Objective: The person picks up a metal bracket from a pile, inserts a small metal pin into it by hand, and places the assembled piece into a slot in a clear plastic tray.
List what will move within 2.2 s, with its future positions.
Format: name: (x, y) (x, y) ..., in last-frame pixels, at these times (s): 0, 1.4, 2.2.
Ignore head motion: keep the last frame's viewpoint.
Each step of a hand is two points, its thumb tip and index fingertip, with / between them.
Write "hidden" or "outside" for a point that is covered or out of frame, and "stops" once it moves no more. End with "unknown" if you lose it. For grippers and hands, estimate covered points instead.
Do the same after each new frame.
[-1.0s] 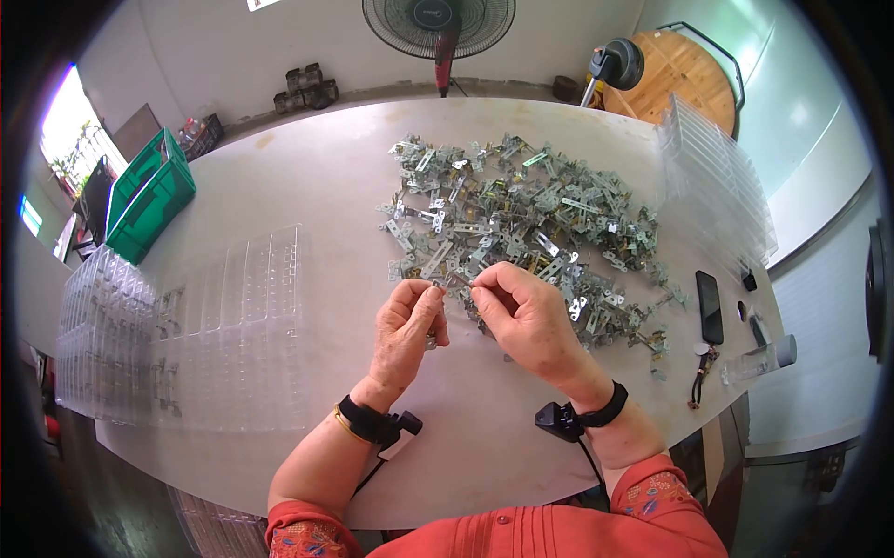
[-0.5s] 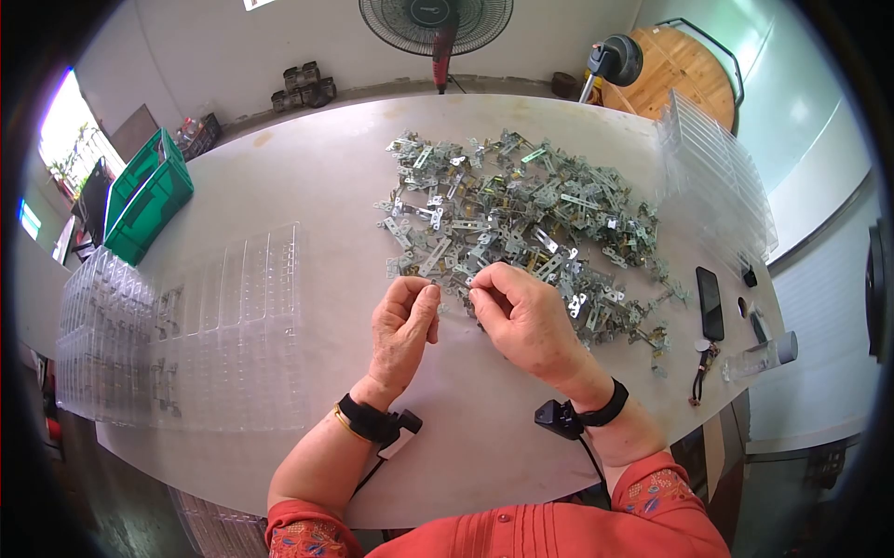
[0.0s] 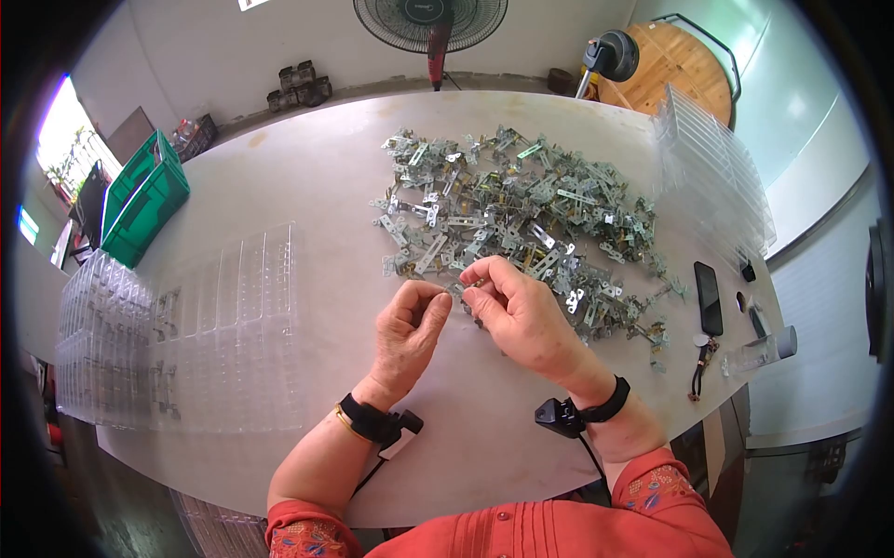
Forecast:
flat metal bracket: (453, 293) (425, 307) (464, 310)
left hand: (445, 299)/(444, 300) (425, 287)/(433, 292) (454, 309)/(454, 319)
right hand: (471, 294)/(473, 283) (480, 289)/(483, 289) (476, 289)/(476, 304)

